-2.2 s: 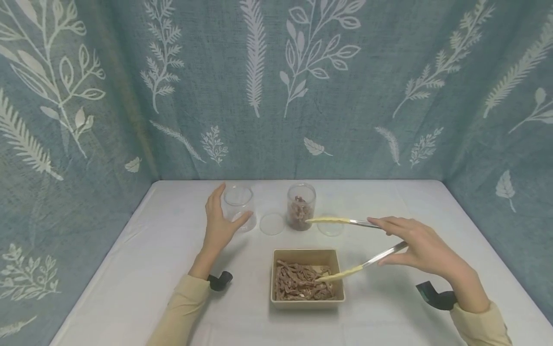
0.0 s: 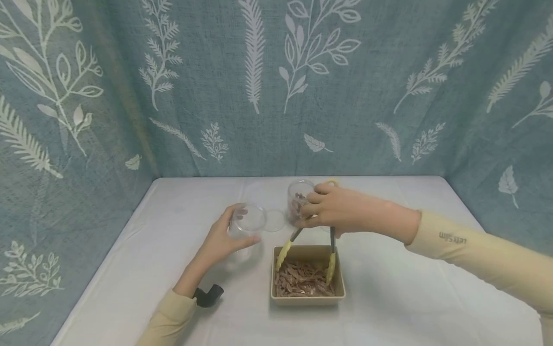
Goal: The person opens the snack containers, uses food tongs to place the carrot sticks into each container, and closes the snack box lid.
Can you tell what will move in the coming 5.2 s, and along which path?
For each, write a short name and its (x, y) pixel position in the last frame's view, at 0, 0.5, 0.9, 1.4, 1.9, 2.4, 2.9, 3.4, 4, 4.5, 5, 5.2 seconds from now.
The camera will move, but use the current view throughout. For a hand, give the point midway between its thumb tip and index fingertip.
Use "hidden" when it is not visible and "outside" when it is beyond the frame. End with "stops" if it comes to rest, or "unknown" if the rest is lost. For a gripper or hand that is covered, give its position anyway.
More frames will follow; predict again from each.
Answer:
yellow-tipped metal tongs: (313, 235) (309, 237) (307, 236) (307, 232) (305, 232) (304, 232) (307, 231) (307, 232) (302, 237) (311, 235) (321, 236) (326, 236)
clear plastic jar: (245, 224) (248, 230) (250, 231) (251, 231) (253, 234) stops
left hand: (242, 219) (245, 226) (246, 227) (246, 228) (249, 231) stops
right hand: (303, 232) (297, 235) (289, 228) (292, 227) (292, 230) (292, 231) (296, 230) (296, 229) (292, 234) (300, 233) (311, 235) (316, 236)

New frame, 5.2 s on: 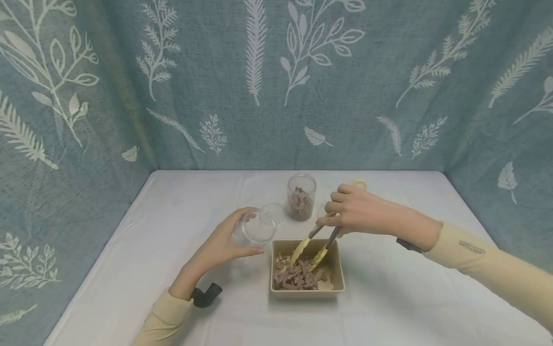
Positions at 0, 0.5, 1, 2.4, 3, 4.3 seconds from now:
yellow-tipped metal tongs: (327, 231) (332, 232) (332, 232) (364, 240) (360, 238) (346, 234)
clear plastic jar: (255, 230) (257, 232) (257, 231) (265, 245) (275, 252) (275, 247)
clump of brown food strips: hidden (300, 273) (297, 272) (305, 262) (299, 256) (284, 247)
left hand: (250, 227) (252, 229) (252, 229) (263, 242) (272, 248) (278, 245)
right hand: (316, 230) (320, 234) (322, 231) (358, 236) (356, 235) (340, 232)

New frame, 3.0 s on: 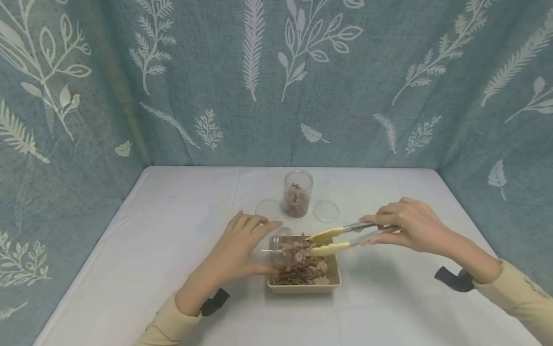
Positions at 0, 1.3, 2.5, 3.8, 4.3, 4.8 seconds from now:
yellow-tipped metal tongs: (356, 235) (342, 231) (330, 239) (353, 233) (354, 239) (345, 228)
clear plastic jar: (272, 249) (272, 244) (286, 245) (271, 240) stops
clump of brown food strips: (296, 253) (281, 244) (279, 249) (269, 248) stops
left hand: (269, 245) (275, 242) (289, 243) (270, 236) (268, 233) (273, 237)
right hand: (352, 232) (337, 229) (325, 237) (350, 230) (353, 237) (348, 227)

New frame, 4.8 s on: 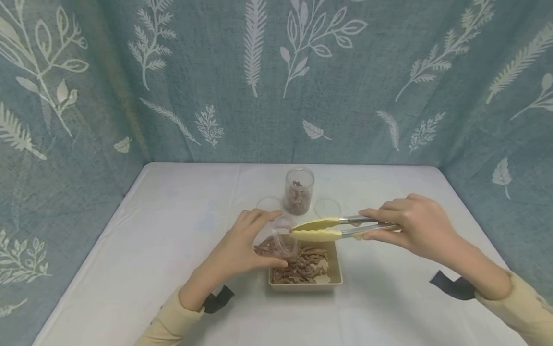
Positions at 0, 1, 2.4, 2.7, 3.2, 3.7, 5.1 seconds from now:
yellow-tipped metal tongs: (347, 227) (345, 222) (310, 223) (309, 223) (311, 222) (325, 219) (355, 232)
clear plastic jar: (276, 239) (266, 230) hidden (263, 231) (264, 231) (264, 233) (276, 242)
clump of brown food strips: (270, 247) (265, 236) hidden (262, 237) (263, 239) (263, 239) hidden
clump of brown food strips: hidden hidden hidden (306, 261) (302, 263) (294, 262) (289, 243)
left hand: (274, 235) (263, 225) unknown
right hand: (350, 226) (336, 219) (291, 213) (292, 213) (300, 217) (314, 218) (354, 228)

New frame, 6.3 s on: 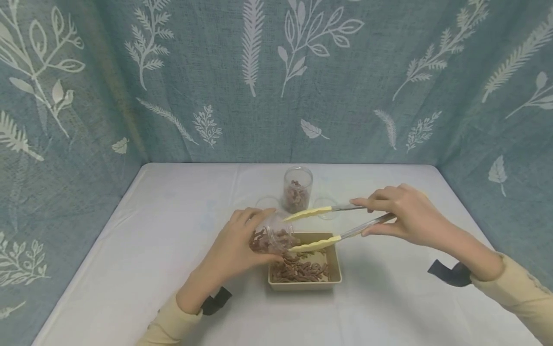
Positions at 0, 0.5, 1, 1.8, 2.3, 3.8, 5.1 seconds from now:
yellow-tipped metal tongs: (347, 221) (351, 218) (337, 218) (306, 222) (302, 225) (305, 227) (336, 220)
clear plastic jar: (270, 236) (257, 220) (256, 221) (255, 220) (257, 220) (258, 223) (252, 214)
clump of brown food strips: (270, 239) (266, 226) hidden hidden hidden hidden hidden
clump of brown food strips: hidden hidden hidden (300, 271) (300, 271) (286, 268) (299, 255)
left hand: (268, 232) (253, 217) (249, 212) (248, 212) (250, 213) (253, 216) (236, 202)
right hand: (344, 218) (347, 214) (326, 219) (295, 223) (291, 226) (294, 225) (328, 218)

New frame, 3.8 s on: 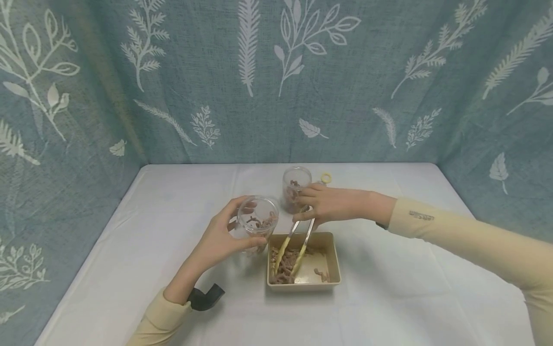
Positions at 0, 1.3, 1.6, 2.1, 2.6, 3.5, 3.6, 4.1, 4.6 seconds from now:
yellow-tipped metal tongs: (303, 227) (334, 220) (337, 221) (340, 221) (353, 215) (353, 217) (352, 216) (351, 212) (348, 208)
clear plastic jar: (256, 223) (249, 214) (250, 215) (246, 216) (260, 226) (266, 232) (267, 232) (268, 235) (270, 237)
clump of brown food strips: (284, 268) (298, 256) (300, 254) (299, 250) (308, 241) (310, 242) (308, 241) (306, 237) (303, 230)
left hand: (250, 216) (233, 202) (238, 206) (241, 210) (256, 225) (263, 231) (263, 232) stops
right hand: (292, 225) (326, 218) (330, 218) (334, 215) (344, 212) (346, 214) (344, 215) (345, 210) (341, 206)

